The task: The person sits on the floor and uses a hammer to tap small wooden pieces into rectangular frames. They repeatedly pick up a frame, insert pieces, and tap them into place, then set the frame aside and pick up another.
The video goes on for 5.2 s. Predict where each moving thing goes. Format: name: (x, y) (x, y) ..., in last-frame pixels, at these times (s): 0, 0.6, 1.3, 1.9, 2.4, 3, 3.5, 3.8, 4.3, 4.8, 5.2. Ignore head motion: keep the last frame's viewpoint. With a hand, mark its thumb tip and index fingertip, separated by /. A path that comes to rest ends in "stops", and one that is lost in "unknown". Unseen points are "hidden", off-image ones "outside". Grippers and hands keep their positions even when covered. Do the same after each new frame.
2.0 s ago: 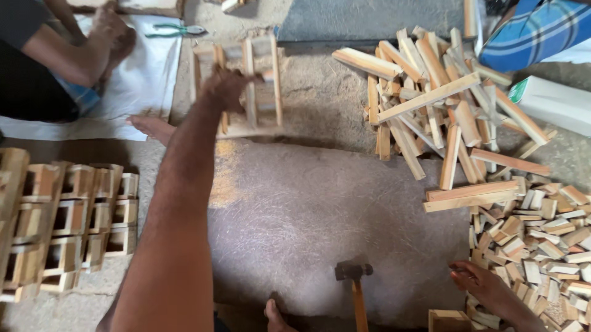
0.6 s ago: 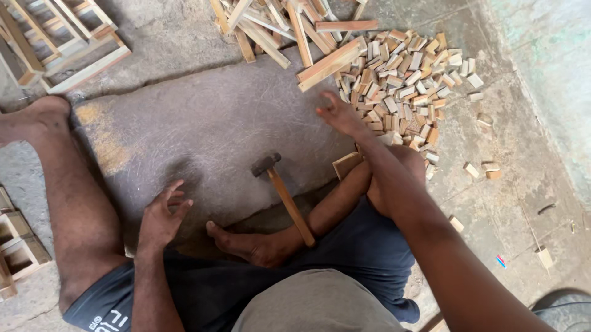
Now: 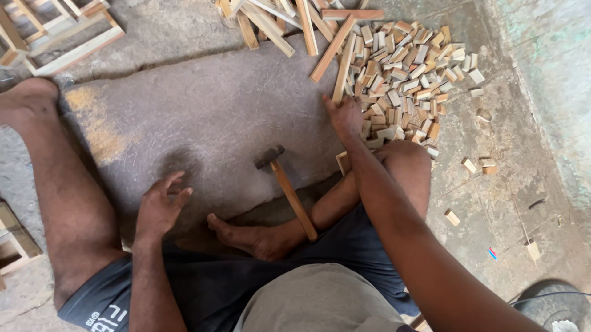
hammer with wooden handle: (286, 189) (286, 189) (286, 189) (286, 189) (286, 189) (286, 189) (286, 189) (286, 189) (286, 189) (269, 176) (326, 187)
pale wooden slat: (344, 66) (270, 95) (119, 213) (117, 210) (115, 198) (115, 203) (130, 177) (154, 177) (164, 173) (163, 176) (163, 179)
small wooden block: hidden hidden hidden (370, 82) (241, 159) (203, 176) (207, 160) (206, 158) (207, 157) hidden hidden
left hand: (188, 193)/(179, 173) (188, 177)/(168, 159) (80, 195)/(82, 180) (62, 195)/(88, 173) (52, 195)/(77, 175) (44, 194)/(68, 186) (128, 159)/(113, 142) (204, 166)/(190, 158) (209, 163)/(201, 146) (210, 163)/(202, 151) (210, 165)/(202, 154)
right hand: (323, 103)/(340, 106) (303, 140)/(307, 128) (382, 88)/(380, 78) (358, 80)/(363, 76) (243, 157)/(238, 148) (210, 180)/(200, 169) (210, 165)/(202, 155) (209, 165)/(204, 152) (210, 163)/(206, 151) (263, 180)/(265, 183) (272, 189)/(269, 175)

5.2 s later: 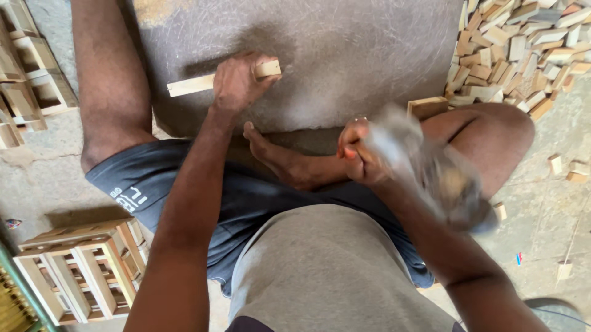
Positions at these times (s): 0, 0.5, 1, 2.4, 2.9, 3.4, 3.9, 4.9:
hammer with wooden handle: (406, 157) (342, 122) (352, 148) (352, 148) (352, 148) (352, 148) (352, 148) (319, 96)
pale wooden slat: (224, 79) (216, 26) (266, 80) (116, 82) (123, 97) (227, 72) (267, 62) (241, 80)
small wooden block: hidden hidden (214, 68) (222, 101) (223, 156) hidden hidden hidden
small wooden block: hidden hidden hidden (265, 73) (297, 78) (279, 68) (290, 66) hidden
left hand: (276, 77)/(271, 61) (168, 33)/(185, 18) (192, 72)/(181, 63) (131, 23)/(138, 4) (135, 39)/(154, 11) (278, 78)/(273, 52) (277, 78)/(275, 55) (281, 81)/(272, 66)
right hand: (339, 134)/(341, 115) (341, 143)/(349, 131) (517, 70)/(534, 73) (272, 80)/(271, 60) (302, 83)/(301, 65) (280, 74)/(277, 59) (278, 79)/(277, 62) (321, 112)/(326, 92)

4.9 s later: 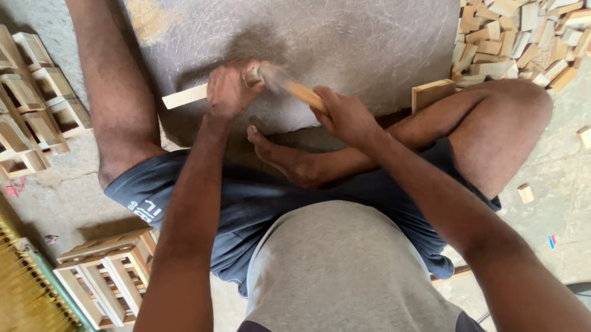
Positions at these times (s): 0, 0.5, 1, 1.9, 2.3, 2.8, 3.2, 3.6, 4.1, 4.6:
hammer with wooden handle: (303, 94) (301, 63) (346, 155) (346, 155) (346, 155) (346, 155) (346, 155) (346, 155) (327, 147) (324, 149)
pale wooden slat: (214, 89) (208, 88) (235, 76) (202, 162) (202, 162) (202, 162) (202, 162) (202, 162) (245, 88) (250, 91)
reddish wooden slat: outside outside outside outside (237, 124) (251, 101) (251, 100) (213, 81) (230, 81) (231, 86)
small wooden block: hidden hidden (301, 65) (282, 101) (282, 101) (282, 101) (282, 101) (282, 101) (287, 66) (287, 67)
small wooden block: hidden hidden (187, 101) (181, 142) (181, 142) (181, 142) (181, 142) (183, 123) (184, 105) (186, 111)
left hand: (269, 83)/(260, 69) (269, 79)/(249, 30) (200, 109)/(196, 99) (181, 104)/(173, 87) (245, 122)/(250, 110) (240, 93)/(241, 82) (245, 91)/(241, 80) (272, 58)/(266, 32) (280, 76)/(276, 53) (279, 75)/(271, 54)
right hand: (309, 110)/(312, 89) (310, 87)/(316, 76) (380, 98)/(381, 75) (379, 84)/(379, 65) (276, 165)/(274, 136) (292, 131)/(276, 131) (291, 129)/(275, 135) (332, 127)/(333, 110) (308, 136)/(313, 121) (303, 142)/(313, 129)

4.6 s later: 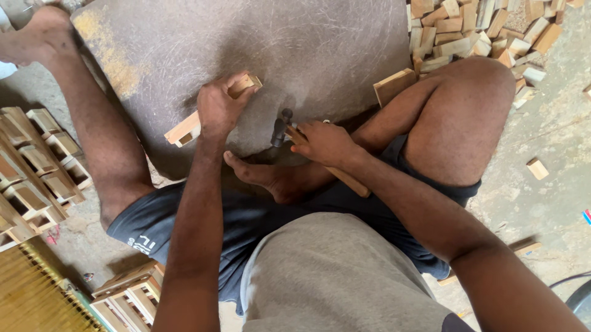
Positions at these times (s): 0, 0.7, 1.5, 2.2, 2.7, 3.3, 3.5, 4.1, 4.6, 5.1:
hammer with wooden handle: (314, 152) (296, 99) (316, 91) (312, 92) (309, 86) (304, 85) (313, 93) (309, 88) (291, 104) (291, 119)
pale wooden slat: (214, 118) (218, 118) (137, 142) hidden hidden (211, 113) hidden hidden hidden hidden
reddish wooden slat: (211, 111) (211, 108) (187, 100) (196, 102) (208, 101) (207, 106) (239, 128) (212, 123) (207, 119) (208, 111)
small wooden block: (257, 82) (256, 83) hidden hidden hidden (171, 131) hidden hidden hidden hidden
small wooden block: (176, 142) (175, 139) (192, 50) (243, 78) (253, 81) (252, 86) (278, 113) (257, 102) (250, 98) (255, 88)
left hand: (256, 90)/(244, 71) (254, 88)/(245, 72) (186, 73)/(188, 63) (245, 83)/(235, 59) (251, 92)/(245, 67) (252, 94)/(248, 74) (273, 127)/(269, 101) (258, 110)/(252, 94) (252, 100)/(241, 89) (250, 93)/(243, 88)
right hand: (292, 149)/(302, 134) (282, 101)/(291, 75) (314, 120)/(322, 109) (302, 107)/(311, 107) (297, 103)/(307, 101) (298, 105)/(307, 73) (269, 128)/(273, 108) (287, 107)/(292, 73) (292, 123)/(301, 122) (294, 128)/(293, 102)

